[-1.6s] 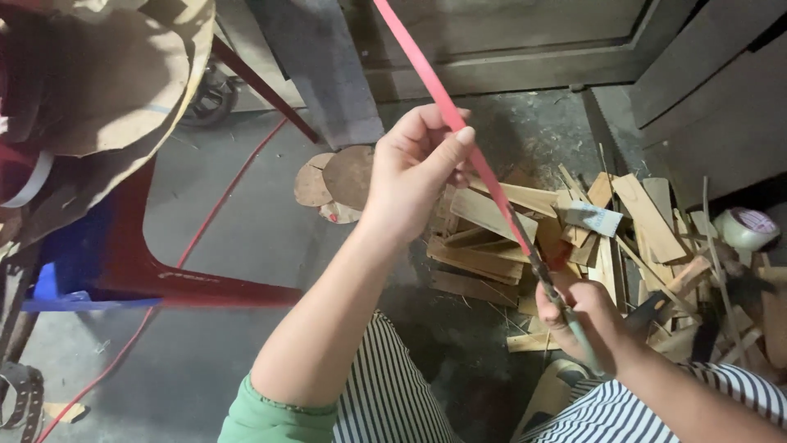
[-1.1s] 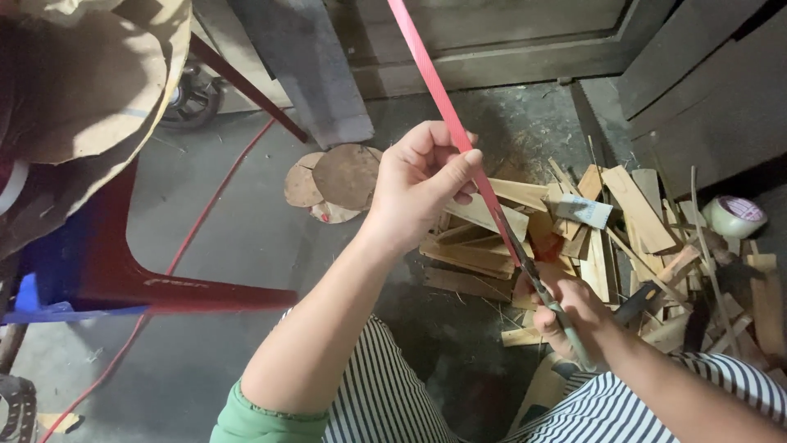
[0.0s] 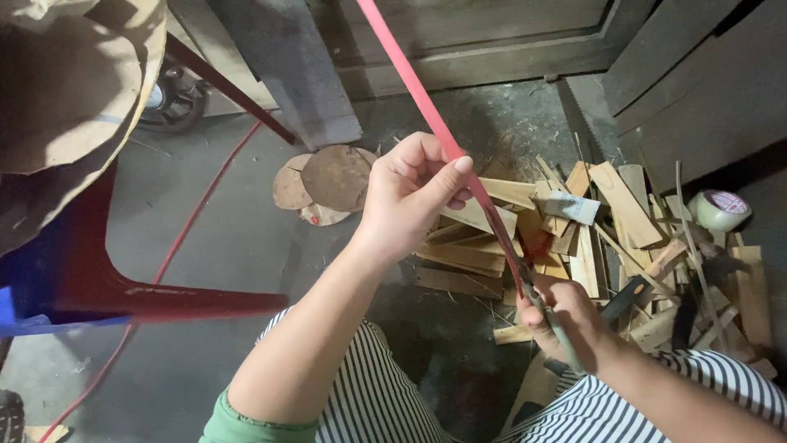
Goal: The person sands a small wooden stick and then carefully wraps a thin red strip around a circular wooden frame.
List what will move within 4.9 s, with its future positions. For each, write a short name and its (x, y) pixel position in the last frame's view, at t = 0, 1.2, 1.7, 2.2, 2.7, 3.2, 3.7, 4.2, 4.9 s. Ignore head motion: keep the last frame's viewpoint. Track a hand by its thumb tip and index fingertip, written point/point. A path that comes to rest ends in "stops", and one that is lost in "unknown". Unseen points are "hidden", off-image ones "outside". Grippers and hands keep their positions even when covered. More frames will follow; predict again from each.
thin red plastic strip: (448, 143) (421, 132) (416, 135) (454, 156) (455, 158) (456, 159) (453, 166) (472, 184) (466, 188)
left hand: (463, 169)/(457, 168) (437, 146)/(431, 150) (430, 147)/(422, 148) (470, 173)/(456, 182) (471, 177)/(462, 183) (464, 169)/(457, 178) (455, 157)/(452, 162) (472, 167)/(466, 175) (452, 156)/(447, 160)
right hand: (531, 313)/(524, 326) (528, 279)/(507, 295) (571, 319)/(501, 305) (547, 322)/(500, 295) (536, 315)/(509, 310) (533, 317)/(517, 327) (525, 324)/(499, 308) (533, 315)/(510, 316) (526, 301)/(506, 294)

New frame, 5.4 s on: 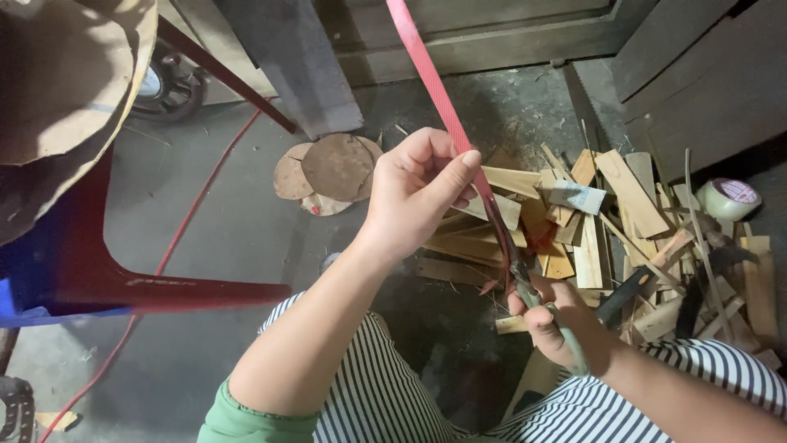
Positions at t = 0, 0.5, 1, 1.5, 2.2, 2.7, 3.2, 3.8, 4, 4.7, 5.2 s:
thin red plastic strip: (482, 187) (464, 186) (483, 201) (470, 207) (480, 207) (475, 219) (488, 224) (498, 237) (499, 240) (498, 239) (504, 245)
left hand: (471, 162)/(464, 167) (439, 133)/(437, 140) (469, 157)/(465, 165) (442, 129)/(446, 128) (464, 148)/(467, 157) (437, 137)/(441, 153) (457, 150)/(461, 166) (475, 168)/(484, 185) (479, 170)/(487, 184) (475, 177)/(474, 189) (487, 186)/(487, 184)
right hand: (531, 313)/(509, 306) (520, 316)/(504, 310) (534, 318)/(500, 298) (528, 319)/(512, 322) (530, 317)/(510, 313) (525, 315)/(502, 297) (523, 313)/(513, 316) (548, 310)/(507, 294) (544, 306)/(518, 307) (539, 301)/(509, 310) (552, 303)/(516, 312)

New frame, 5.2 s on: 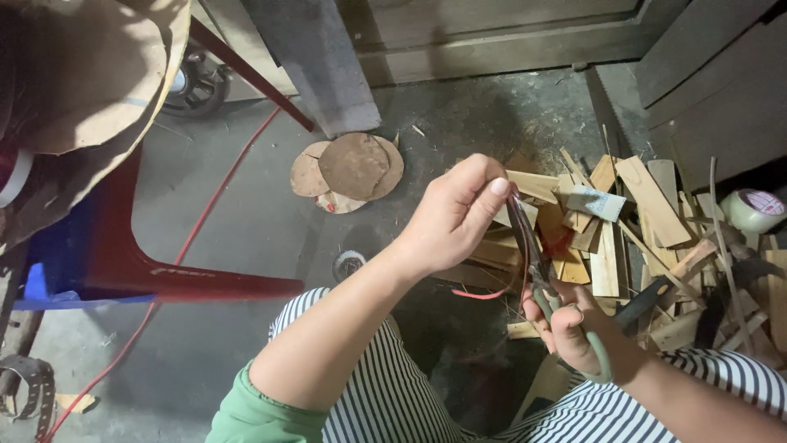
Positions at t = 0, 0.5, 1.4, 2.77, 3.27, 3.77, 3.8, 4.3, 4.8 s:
scissors with gray-green handles: (541, 284) (551, 284) (545, 261) hidden hidden (580, 212) (592, 213) (730, 262) (761, 273)
thin red plastic strip: (519, 246) (524, 251) (506, 343) (304, 356) (357, 346) (403, 151) (436, 151) (630, 217) (730, 251)
thin red plastic strip: hidden hidden hidden (667, 242) (665, 248) (627, 209) (617, 210) (671, 276) (698, 308)
left hand: (504, 188)/(504, 186) (519, 211)/(535, 188) (531, 205)/(528, 202) (302, 293)/(308, 270) (343, 278)/(350, 275) (410, 170)/(410, 156) (444, 167)/(445, 156) (314, 321)/(301, 297) outside/(244, 434)
right hand: (565, 308)/(526, 316) (610, 311)/(520, 317) (536, 271)/(539, 321) (698, 184)/(692, 192) (699, 200)/(693, 198) (597, 226)/(613, 211) (588, 224)/(619, 204) unknown

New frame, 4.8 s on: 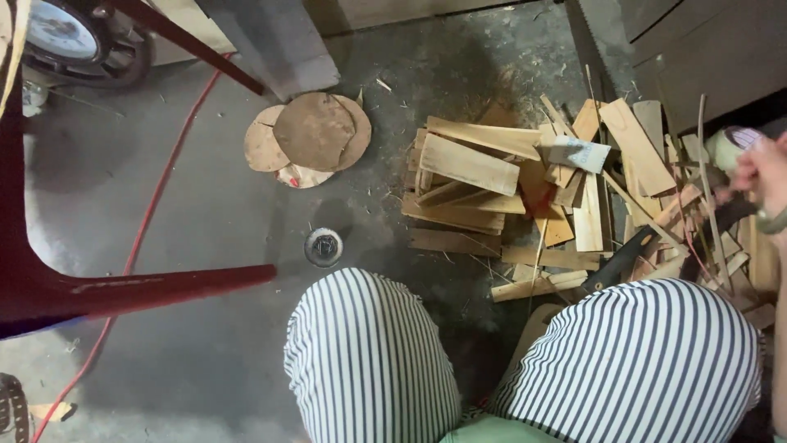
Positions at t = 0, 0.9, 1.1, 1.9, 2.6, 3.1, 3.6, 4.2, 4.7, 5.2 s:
scissors with gray-green handles: (772, 215) (598, 145) (556, 202) (537, 235) stops
thin red plastic strip: (732, 191) (366, 157) (344, 164) (377, 151) (315, 130) (317, 164) (481, 211) (555, 283) (533, 262) (541, 300)
thin red plastic strip: (695, 252) (687, 234) stops
flexible bamboo strip (hoop frame): (710, 197) (710, 197) (710, 197) (678, 163) (317, 248) (337, 319) hidden hidden hidden hidden
left hand: (263, 416)/(244, 408) (368, 159)/(374, 156) (348, 163)/(353, 160) (377, 157)/(386, 151) (318, 122)/(324, 105) (264, 125)/(311, 155) (447, 208)/(442, 257) (506, 269)/(490, 286) (489, 261)/(471, 285) (503, 291)/(496, 303)
right hand: (748, 147)/(753, 145) (583, 168)/(597, 166) (540, 230)/(555, 226) (638, 214)/(639, 211) (598, 224)/(573, 191) (781, 167)/(758, 147) (626, 215)/(610, 246) (525, 260)/(543, 280) (537, 263)/(517, 255) (535, 290)/(521, 294)

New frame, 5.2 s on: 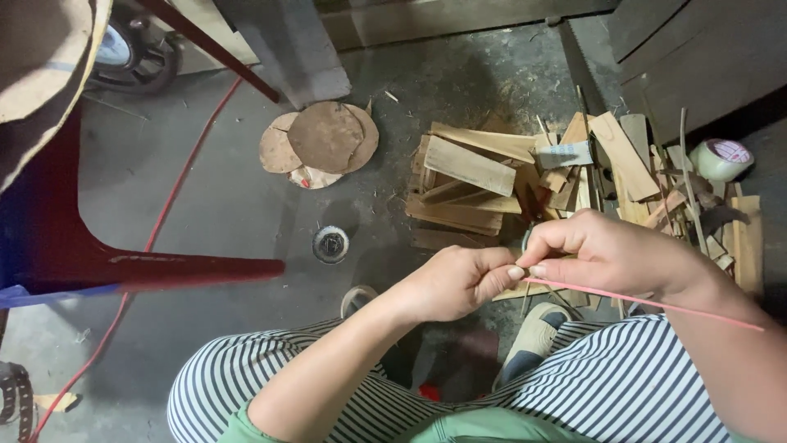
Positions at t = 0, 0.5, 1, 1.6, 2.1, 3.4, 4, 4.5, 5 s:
thin red plastic strip: (547, 283) (503, 219) (522, 225) (548, 233) (616, 150) (561, 203) (558, 209) (533, 220) (527, 197)
flexible bamboo strip (hoop frame): (523, 265) (527, 188) (512, 167) (524, 220) (531, 121) (488, 144) (530, 167) (527, 200) (532, 164)
left hand: (514, 274)/(506, 287) (483, 220)/(494, 234) (455, 193)/(465, 218) (495, 229)/(513, 250) (453, 184)/(467, 204) (424, 176)/(437, 189) (495, 191)/(506, 210) (507, 210)/(519, 220) (495, 201)/(509, 214)
right hand: (541, 275)/(529, 280) (555, 260)/(523, 244) (575, 235)/(565, 223) (560, 216)/(533, 202) (600, 151)/(568, 189) (548, 189)/(537, 228) (554, 179)/(548, 158) (544, 207)/(535, 176) (549, 209)/(536, 206)

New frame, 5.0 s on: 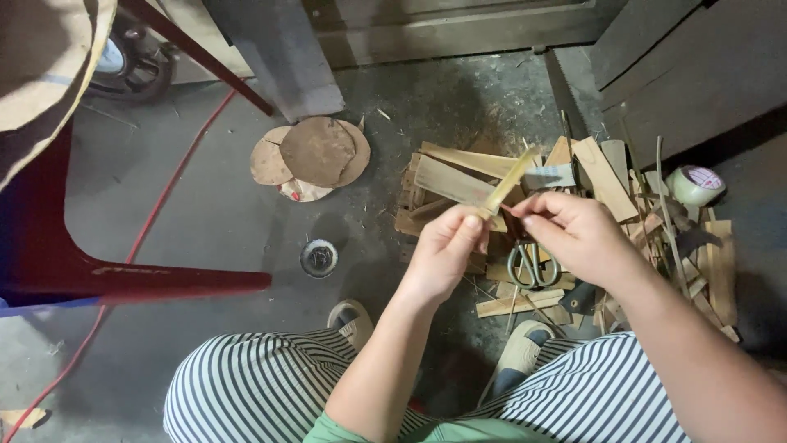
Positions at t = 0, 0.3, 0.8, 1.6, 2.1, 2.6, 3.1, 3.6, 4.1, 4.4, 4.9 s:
thin red plastic strip: (509, 210) (499, 223) (476, 217) (502, 233) (530, 244) (522, 241) (492, 217) (484, 230) (482, 227) (503, 226) (660, 209)
flexible bamboo strip (hoop frame): (513, 178) (520, 185) (518, 189) (505, 192) (510, 195) (514, 205) (521, 191) (517, 194) (503, 187) (510, 199) (514, 194)
left hand: (477, 214)/(492, 227) (492, 224)/(504, 240) (493, 222)/(492, 202) (502, 231)/(493, 231) (531, 260)/(525, 257) (510, 237)/(512, 241) (479, 205)/(479, 215) (468, 204)/(470, 213) (458, 198)/(459, 211) (504, 231)/(496, 229) (529, 256)/(530, 243)
right hand: (530, 222)/(518, 219) (496, 228)/(498, 226) (491, 213)/(495, 226) (518, 219)/(513, 228) (530, 233)/(531, 240) (525, 194)/(518, 185) (505, 228)/(497, 216) (500, 246)/(506, 253) (499, 253)/(488, 253) (527, 222)/(511, 222) (528, 218)/(536, 231)

